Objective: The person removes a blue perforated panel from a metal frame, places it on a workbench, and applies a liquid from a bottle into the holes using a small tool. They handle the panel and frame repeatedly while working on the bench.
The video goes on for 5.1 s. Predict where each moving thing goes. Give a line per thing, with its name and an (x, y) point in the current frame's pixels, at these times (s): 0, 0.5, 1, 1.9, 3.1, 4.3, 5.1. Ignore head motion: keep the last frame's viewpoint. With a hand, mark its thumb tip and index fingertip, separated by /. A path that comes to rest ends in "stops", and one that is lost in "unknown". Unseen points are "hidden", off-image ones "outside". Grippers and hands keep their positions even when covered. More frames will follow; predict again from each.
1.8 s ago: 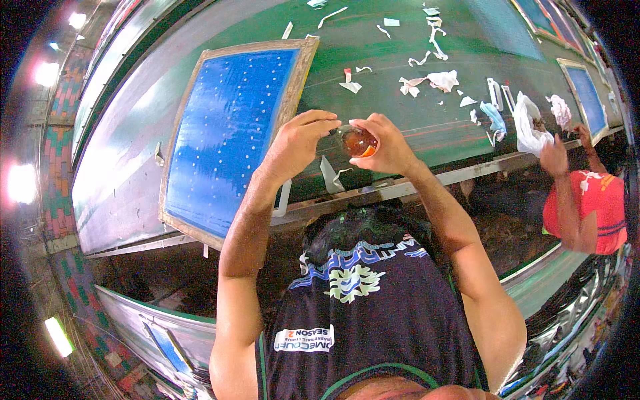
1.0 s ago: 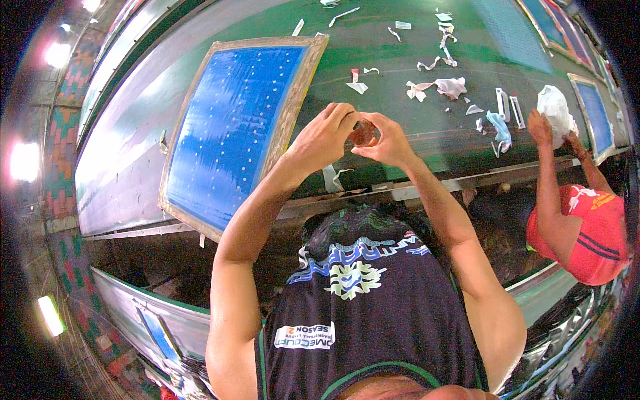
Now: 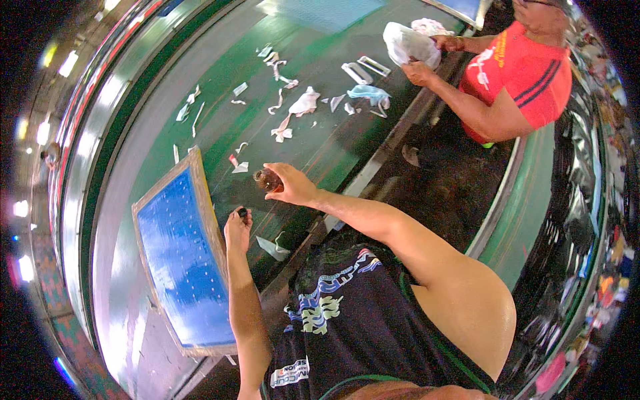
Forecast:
small black bottle cap: (242, 212) (257, 213) (257, 213) (257, 213) hidden hidden hidden
left hand: (235, 210)/(241, 207) (241, 216)/(244, 212) (289, 237)/(293, 244) (356, 219)/(358, 215) (451, 178)/(446, 174) (499, 26)/(495, 19) (544, 6)/(539, 5)
right hand: (268, 198)/(267, 164) (306, 194)/(310, 177) (342, 233)/(344, 230) (360, 224)/(360, 217) (478, 202)/(477, 203) (461, 69)/(457, 68) (499, 52)/(496, 52)

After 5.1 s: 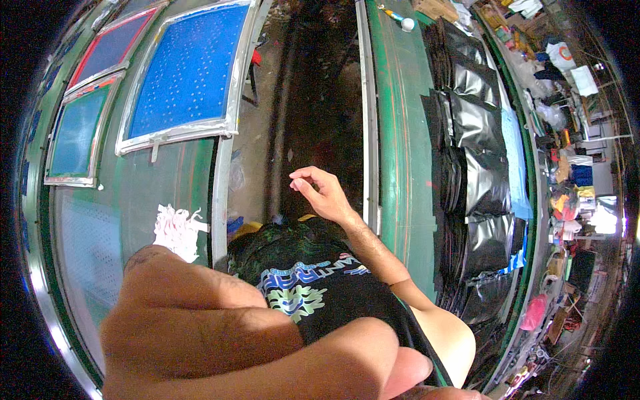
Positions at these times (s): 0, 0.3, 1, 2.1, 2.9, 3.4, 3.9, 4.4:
light blue hair dryer with yellow-taped handle: (403, 21) (403, 21) (403, 21) (403, 21) (403, 21) (403, 21) (420, 19) (423, 15)
left hand: outside/(323, 382) (333, 149)/(283, 84) outside (291, 1)/outside outside outside outside outside
right hand: (297, 182)/(293, 178) (299, 154)/(297, 151) (247, 78)/(244, 80) outside/(300, 0) (404, 33)/(407, 35) (404, 32)/(402, 34) (412, 26)/(410, 28) (415, 24)/(415, 27)

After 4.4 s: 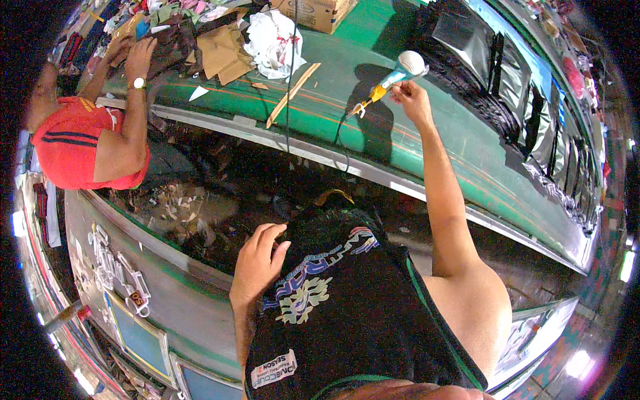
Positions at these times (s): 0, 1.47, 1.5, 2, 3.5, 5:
light blue hair dryer with yellow-taped handle: (402, 71) (403, 73) (403, 72) (402, 64) (536, 200) hidden
left hand: (287, 245)/(282, 227) (374, 103)/(367, 94) (374, 101)/(367, 93) (373, 97)/(367, 91) (512, 246)/(514, 245) (548, 300)/(547, 300)
right hand: (394, 87)/(394, 88) (385, 101)/(386, 98) (385, 102)/(385, 99) (383, 100)/(386, 96) (517, 251)/(513, 249) (545, 302)/(544, 302)

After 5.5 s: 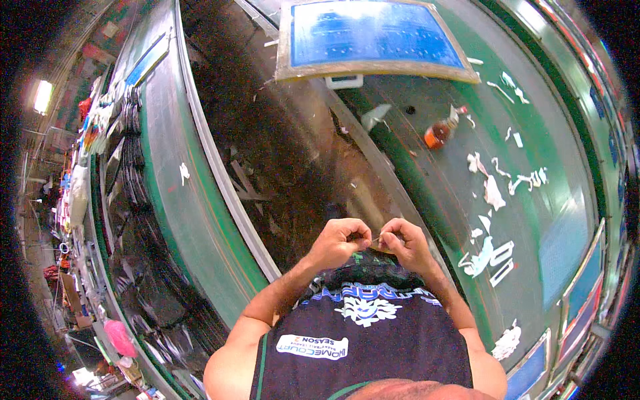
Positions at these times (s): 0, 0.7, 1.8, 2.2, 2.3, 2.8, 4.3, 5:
glass bottle of amber liquid: (440, 132) (440, 132) (441, 142) (460, 141) (470, 125) (474, 93) (454, 92) (453, 93)
small thin stick: (375, 240) (338, 132) hidden hidden hidden (495, 136) (478, 130) (479, 125)
left hand: (366, 241)/(365, 240) (332, 124)/(326, 139) (434, 161)/(447, 134) (445, 141)/(471, 128) (456, 124)/(485, 112) (455, 83)/(490, 77) (436, 91)/(467, 73) (435, 93)/(467, 74)
right hand: (384, 233)/(383, 236) (340, 134)/(343, 131) (418, 185)/(420, 188) (469, 192)/(473, 194) (489, 183)/(493, 184) (500, 149)/(504, 146) (483, 139)/(486, 142) (485, 135)/(491, 137)

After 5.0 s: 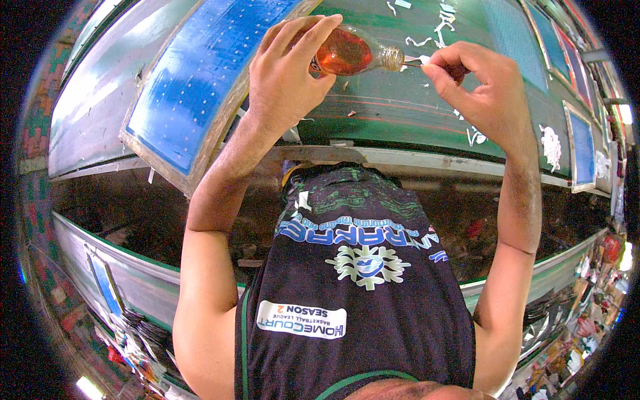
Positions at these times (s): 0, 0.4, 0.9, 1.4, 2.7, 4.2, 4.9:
glass bottle of amber liquid: (350, 52) (358, 51) (363, 44) (365, 38) (361, 29) (371, 89) (395, 85)
small thin stick: (412, 63) (419, 60) (421, 62) hidden hidden (375, 47) (301, 54)
left hand: (325, 65)/(341, 18) (328, 61)/(348, 13) (332, 50)/(360, 5) (337, 40)/outside (336, 26)/outside (384, 108)/(366, 75) (426, 89)/(419, 72)
right hand: (431, 70)/(435, 64) (438, 72)/(441, 61) (435, 74)/(443, 67) (439, 68)/(445, 60) (433, 64)/(438, 55) (390, 47)/(383, 56) (345, 35)/(342, 41)

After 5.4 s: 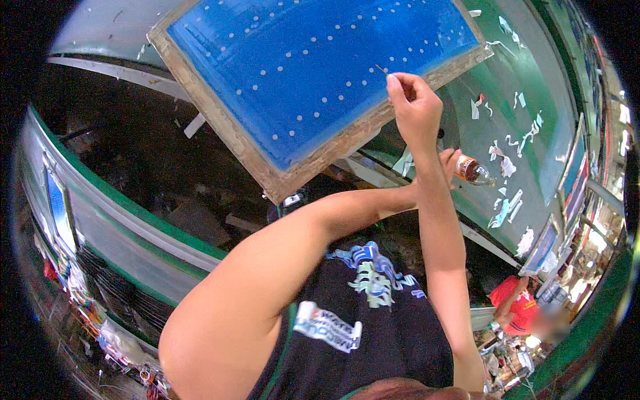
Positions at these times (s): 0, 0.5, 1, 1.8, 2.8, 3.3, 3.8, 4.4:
glass bottle of amber liquid: (470, 170) (459, 161) stops
left hand: (456, 188)/(458, 152) (305, 193)/(304, 184) (269, 141)/(265, 137) (258, 143)/(254, 137) (273, 132)/(270, 126) (272, 133)/(268, 127) stops
right hand: (391, 78)/(392, 79) (380, 71)/(384, 68) (380, 75)/(383, 74) (377, 77)/(380, 76) (378, 82)/(380, 83) stops

